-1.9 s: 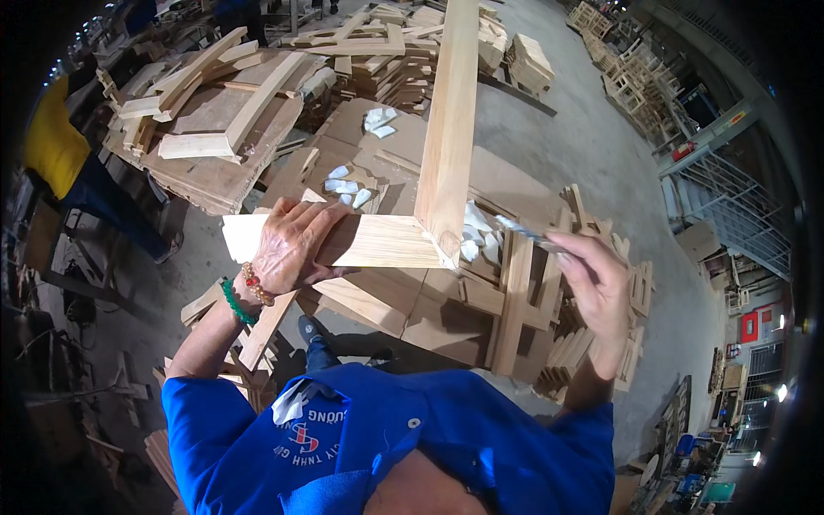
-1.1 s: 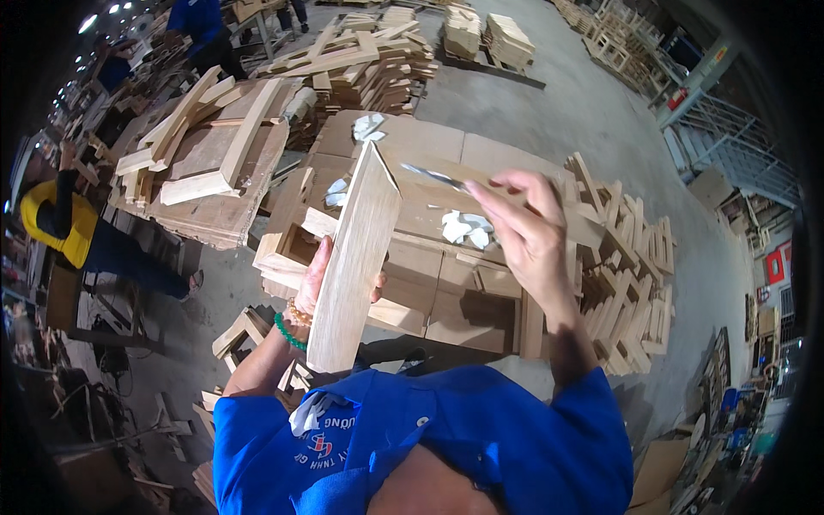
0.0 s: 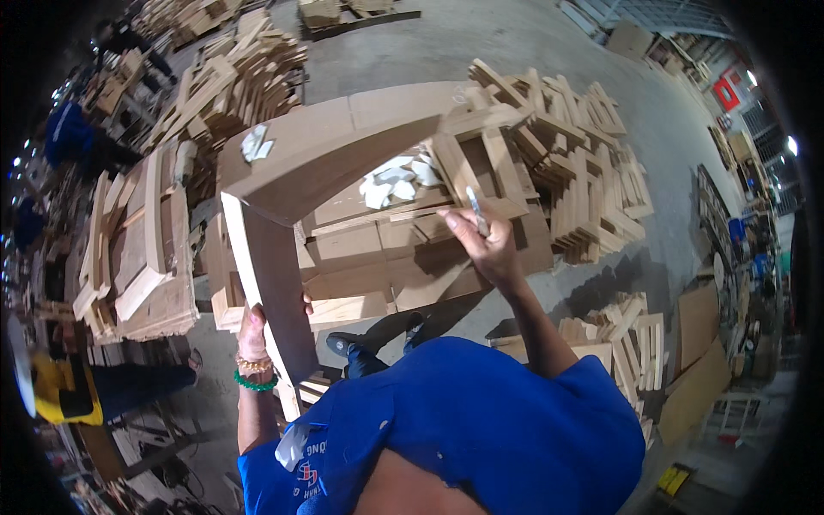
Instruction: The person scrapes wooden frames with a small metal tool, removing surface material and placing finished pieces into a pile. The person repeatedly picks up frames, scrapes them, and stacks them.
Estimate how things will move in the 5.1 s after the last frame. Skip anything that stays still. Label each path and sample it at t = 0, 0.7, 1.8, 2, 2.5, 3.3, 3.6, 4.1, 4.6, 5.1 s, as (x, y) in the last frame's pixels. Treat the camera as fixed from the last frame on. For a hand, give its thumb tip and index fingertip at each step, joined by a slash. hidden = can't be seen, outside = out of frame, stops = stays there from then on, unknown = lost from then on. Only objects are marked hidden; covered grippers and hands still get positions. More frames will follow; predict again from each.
small metal scraper: (476, 210) (490, 129) (527, 164) (532, 170) (418, 169) (386, 246) (386, 250) (316, 198) (264, 283) (292, 321)
L-shaped wooden frame: (309, 180) (455, 180) (518, 171) (507, 153) (500, 142) stops
L-shaped wooden frame: (152, 225) (152, 225) (152, 225) (152, 225) (152, 225) (155, 206) (134, 202) (120, 304) (189, 301) (205, 294)
left hand: (244, 316)/(292, 277) (392, 272)/(389, 214) (436, 218)/(440, 200) (272, 392)/(315, 309) (180, 410)/(178, 295) (160, 223)/(147, 233) (145, 227)/(132, 232) (73, 299)/(79, 257) (109, 318)/(108, 248) (133, 298)/(138, 247)
right hand: (452, 222)/(448, 216) (466, 164)/(463, 162) (537, 181)/(535, 177) (519, 189)/(516, 184) (411, 189)/(408, 182) (385, 263)/(386, 253) (390, 267)/(390, 257) (341, 213)/(329, 209) (324, 276)/(282, 274) (341, 307)/(305, 310)

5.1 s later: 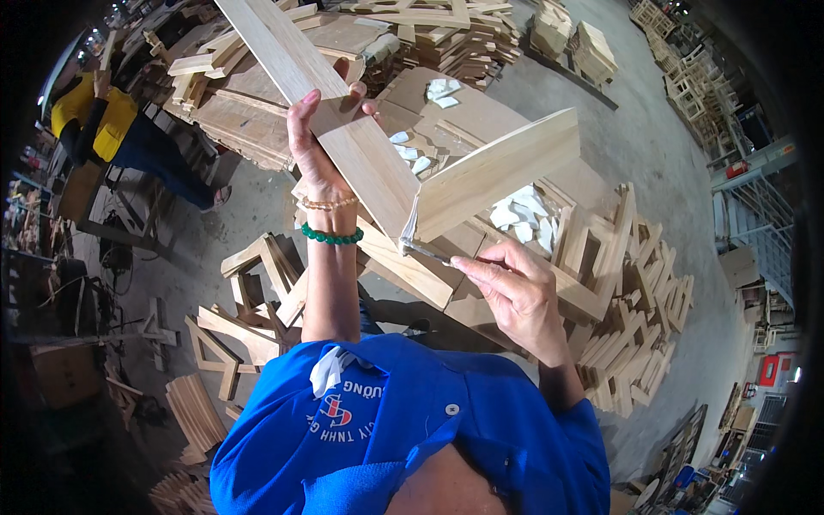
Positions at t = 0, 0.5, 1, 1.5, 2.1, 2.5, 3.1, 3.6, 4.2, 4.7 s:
small metal scraper: (434, 254) (457, 201) (487, 267) (581, 198) (548, 184) (527, 211) (608, 314) (563, 331) hidden hidden
L-shaped wooden frame: (367, 161) (363, 162) (383, 152) (478, 125) (476, 139) (483, 143) (594, 249) (572, 282) (580, 257) (585, 252)
left hand: (310, 97)/(347, 67) (314, 101)/(348, 74) (330, 96)/(362, 84) (403, 102)/(416, 102) (421, 116)/(430, 121) (429, 119)/(440, 122) (534, 277)/(553, 236) (557, 256)/(586, 256) (493, 300)/(507, 281) (395, 191)/(394, 176)
right hand: (480, 278)/(462, 257) (493, 231)/(483, 210) (520, 281)/(512, 262) (587, 250)/(597, 224) (558, 235)/(561, 208) (544, 256)/(549, 230) (612, 320)/(629, 306) (547, 332)/(559, 321) (562, 304)/(564, 304) (585, 301)/(589, 301)

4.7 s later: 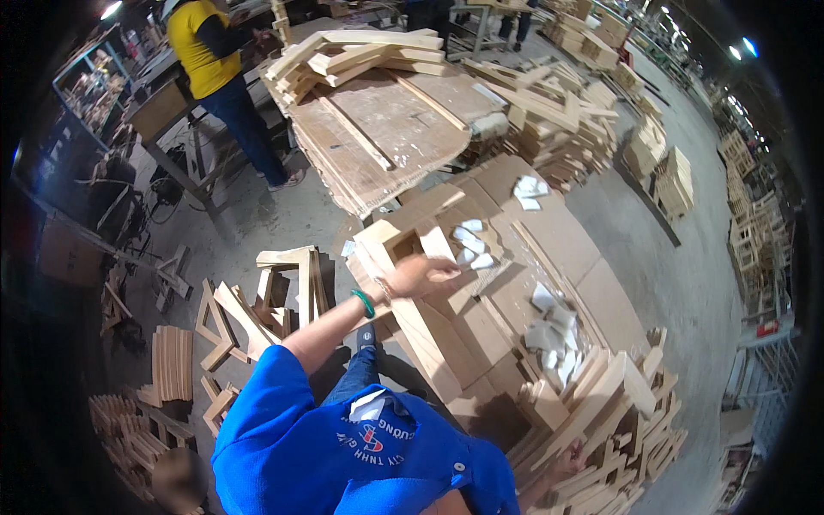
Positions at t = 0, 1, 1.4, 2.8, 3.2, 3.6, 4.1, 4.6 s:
small metal scraper: hidden hidden hidden (504, 362) (552, 277) (558, 193) (543, 212) (576, 298)
L-shaped wooden frame: (360, 37) (360, 32) (366, 33) (396, 73) (480, 124) (566, 237) (564, 245) (582, 223)
L-shaped wooden frame: (354, 61) (354, 56) (370, 55) (432, 112) stops
L-shaped wooden frame: hidden (404, 54) (411, 56) hidden hidden (390, 96) stops
left hand: (452, 287)/(458, 270) (308, 101)/(297, 99) (327, 120)/(309, 105) (341, 125)/(310, 117) (357, 192)/(341, 133) (402, 284)/(405, 210) (419, 299)/(416, 225) (438, 296)/(436, 233)
right hand: (575, 442)/(579, 443) (508, 396)/(514, 398) (502, 399)/(506, 403) (503, 372)/(511, 363) (558, 317)/(558, 295) (588, 232)/(575, 204) (588, 251)/(574, 230) (590, 334)/(593, 315)

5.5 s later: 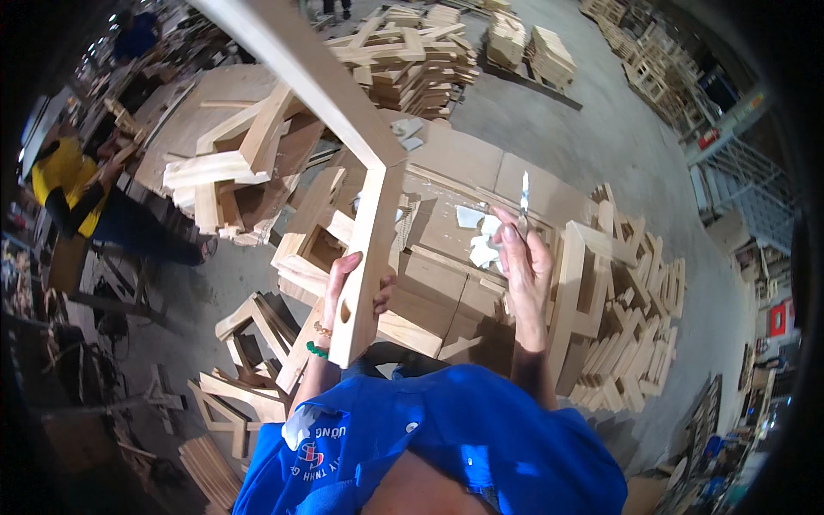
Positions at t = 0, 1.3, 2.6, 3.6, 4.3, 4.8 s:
small metal scraper: (524, 206) (379, 184) (549, 222) hidden hidden hidden
L-shaped wooden frame: (335, 103) (416, 128) (457, 174) (468, 239) (461, 242) (461, 242)
L-shaped wooden frame: (266, 125) (266, 125) (266, 125) (266, 125) (266, 125) (284, 96)
left hand: (352, 254)/(384, 255) (362, 275)/(298, 228) (382, 279)/(346, 226) (320, 273)/(316, 247) (270, 178)/(259, 159) (279, 128)/(254, 115)
right hand: (506, 231)/(497, 211) (428, 221)/(397, 188) (534, 237)/(551, 197) (460, 230)/(474, 228) (463, 243)/(469, 247) (465, 290)/(469, 281)

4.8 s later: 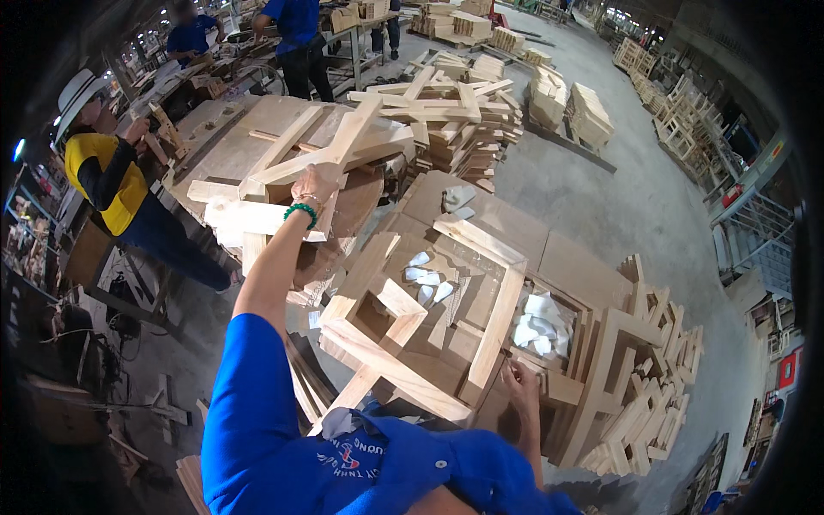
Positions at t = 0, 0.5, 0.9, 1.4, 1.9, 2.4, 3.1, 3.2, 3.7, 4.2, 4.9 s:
small metal scraper: hidden (511, 301) (494, 353) (448, 369) (481, 409) (559, 296) (629, 351) (646, 370) (593, 387) (521, 387) hidden
L-shaped wooden frame: (341, 148) (275, 218) (329, 310) (373, 337) (390, 320) (449, 268) (487, 294) (528, 301) (524, 366) (491, 329) (472, 277)
left hand: (334, 183)/(308, 163) (262, 155)/(276, 132) (260, 284)/(298, 224) (314, 310)/(347, 252) (322, 290)/(362, 249) (397, 270)/(411, 260) (501, 304)/(485, 269) (535, 342)/(522, 287) (483, 371)/(503, 341) (491, 269)/(518, 281) (426, 278)/(429, 270)
right hand: (504, 370)/(509, 360) (517, 328)/(509, 311) (520, 379)/(512, 355) (494, 391)/(473, 380) (519, 415)/(508, 403) (571, 335)/(576, 316) (617, 372)/(622, 354) (623, 379)/(627, 365) (591, 395)/(596, 379) (523, 408)/(540, 358) (480, 341)/(490, 317)

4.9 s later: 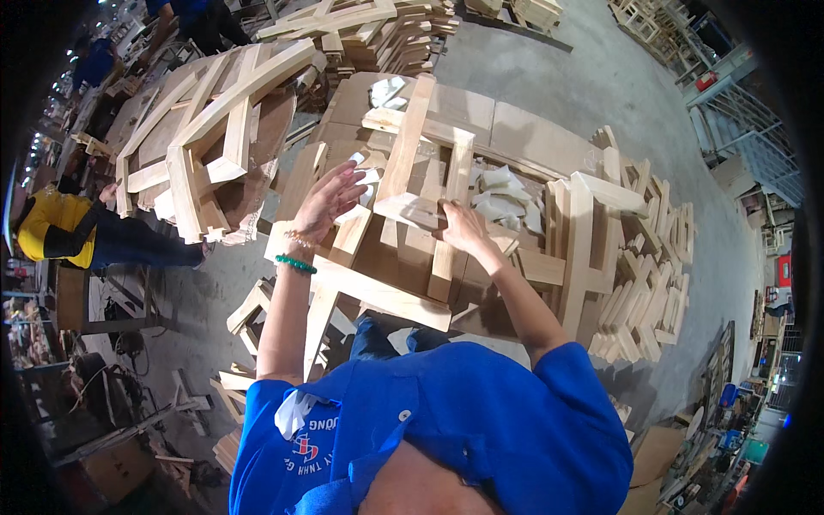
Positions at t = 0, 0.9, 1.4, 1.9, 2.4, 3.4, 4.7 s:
small metal scraper: hidden hidden hidden (367, 191) (305, 110) (448, 165) (478, 170)
L-shaped wooden frame: (402, 161) (383, 162) stops
L-shaped wooden frame: (225, 100) (225, 100) (171, 125) (243, 132) (358, 146) (258, 78) (275, 101)
left hand: (342, 172)/(353, 166) (183, 203)/(156, 209) (188, 177)/(164, 182) (238, 238)/(187, 219) (311, 260)/(253, 225) (338, 224)/(376, 191) (329, 219)/(342, 212)
right hand: (436, 230)/(442, 203) (438, 241)/(439, 235) (443, 261)/(447, 249) (416, 200)/(376, 182) (372, 107)/(320, 108) (475, 208)/(469, 183) (486, 206)/(484, 189)

